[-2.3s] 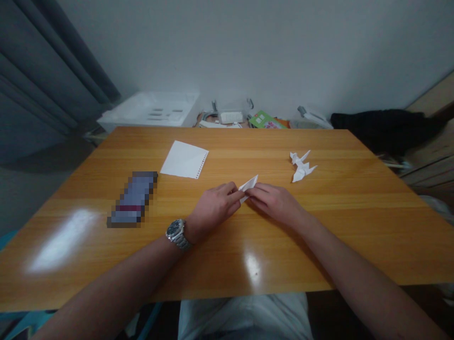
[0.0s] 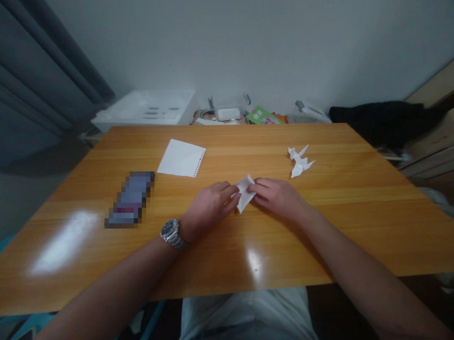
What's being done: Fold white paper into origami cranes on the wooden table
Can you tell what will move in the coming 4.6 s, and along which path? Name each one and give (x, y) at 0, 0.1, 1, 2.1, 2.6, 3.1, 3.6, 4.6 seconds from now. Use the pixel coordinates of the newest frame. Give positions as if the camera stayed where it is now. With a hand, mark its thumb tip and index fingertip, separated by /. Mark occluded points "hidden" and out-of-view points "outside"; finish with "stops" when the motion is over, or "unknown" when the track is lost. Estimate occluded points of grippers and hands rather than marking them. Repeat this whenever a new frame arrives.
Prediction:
partly folded white paper: (245, 193) (245, 192) (245, 186) (244, 182) (247, 180) (245, 179) (249, 185) (246, 182)
left hand: (239, 197)/(237, 196) (240, 198)/(238, 195) (239, 201)/(237, 200) (244, 196)/(233, 175) (244, 193)/(239, 200) (244, 192)/(237, 200) (246, 200)/(239, 204) (235, 183)/(231, 185)
right hand: (253, 195)/(250, 195) (254, 195)/(251, 195) (250, 200)/(247, 198) (248, 191)/(250, 194) (250, 188)/(250, 190) (250, 188)/(254, 184) (255, 182)/(254, 173) (253, 184)/(258, 186)

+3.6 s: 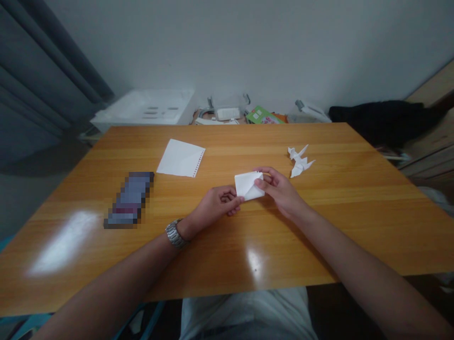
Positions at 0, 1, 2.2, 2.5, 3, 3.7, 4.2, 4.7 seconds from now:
partly folded white paper: (249, 185) (245, 182) (243, 203) (243, 205) (245, 208) (246, 205) (247, 201) (250, 197)
left hand: (246, 200)/(239, 204) (235, 183)/(231, 185) (240, 190)/(236, 191) (240, 190)/(237, 194) (242, 192)/(240, 195) stops
right hand: (255, 182)/(254, 172) (253, 183)/(257, 186) (246, 192)/(246, 195) (246, 193)/(246, 196) (245, 195)/(245, 199) (247, 193)/(247, 197) (249, 189)/(250, 194) (252, 185)/(252, 190)

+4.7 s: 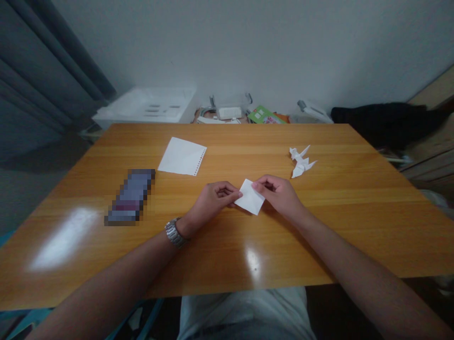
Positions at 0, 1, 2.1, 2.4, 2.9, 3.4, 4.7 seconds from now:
partly folded white paper: (250, 196) (249, 199) (242, 203) (240, 202) (240, 204) (241, 199) (245, 190)
left hand: (244, 195)/(239, 197) (245, 195)/(241, 194) (239, 188)/(235, 191) (236, 185)/(232, 189) (242, 192)/(237, 195) (239, 188)/(234, 192) (234, 182)/(226, 191)
right hand: (252, 185)/(252, 190) (251, 188)/(251, 192) (249, 193)/(247, 200) (249, 192)/(245, 196) (249, 194)/(245, 197) (250, 191)/(249, 198) (252, 188)/(250, 186)

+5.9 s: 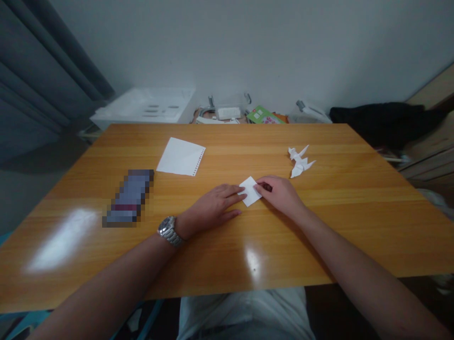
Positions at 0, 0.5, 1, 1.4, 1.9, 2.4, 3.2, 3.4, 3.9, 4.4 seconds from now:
partly folded white paper: (250, 191) (249, 190) (249, 188) (249, 188) (248, 188) (242, 189) (233, 186) (234, 187) (238, 191) (240, 195)
left hand: (240, 212)/(248, 196) (242, 216)/(249, 194) (242, 220)/(253, 202) (243, 221)/(252, 202) (244, 219)/(252, 201) (240, 207)/(245, 188) (233, 199)/(234, 184) (232, 198)/(235, 184) (234, 200)/(240, 188) (235, 204)/(243, 191)
right hand: (256, 186)/(254, 187) (249, 191)/(242, 178) (252, 191)/(242, 178) (256, 188)/(249, 174) (255, 186)/(247, 176) (255, 186)/(247, 178) (251, 195)/(243, 190) (252, 193)/(243, 188) (251, 192)/(244, 191) (250, 193)/(247, 193)

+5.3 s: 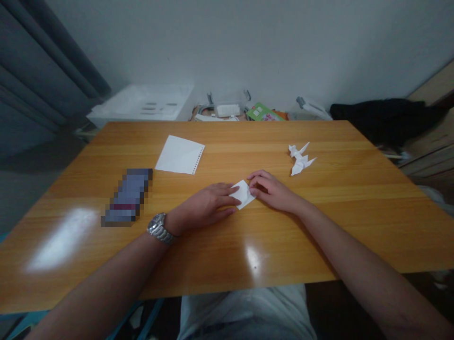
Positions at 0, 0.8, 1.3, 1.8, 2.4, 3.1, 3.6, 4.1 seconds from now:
left hand: (234, 211)/(242, 205) (236, 219)/(246, 210) (237, 218)/(250, 204) (237, 218)/(249, 204) (237, 218)/(249, 205) (238, 218)/(247, 206) (237, 216)/(246, 206) (235, 228)/(246, 213)

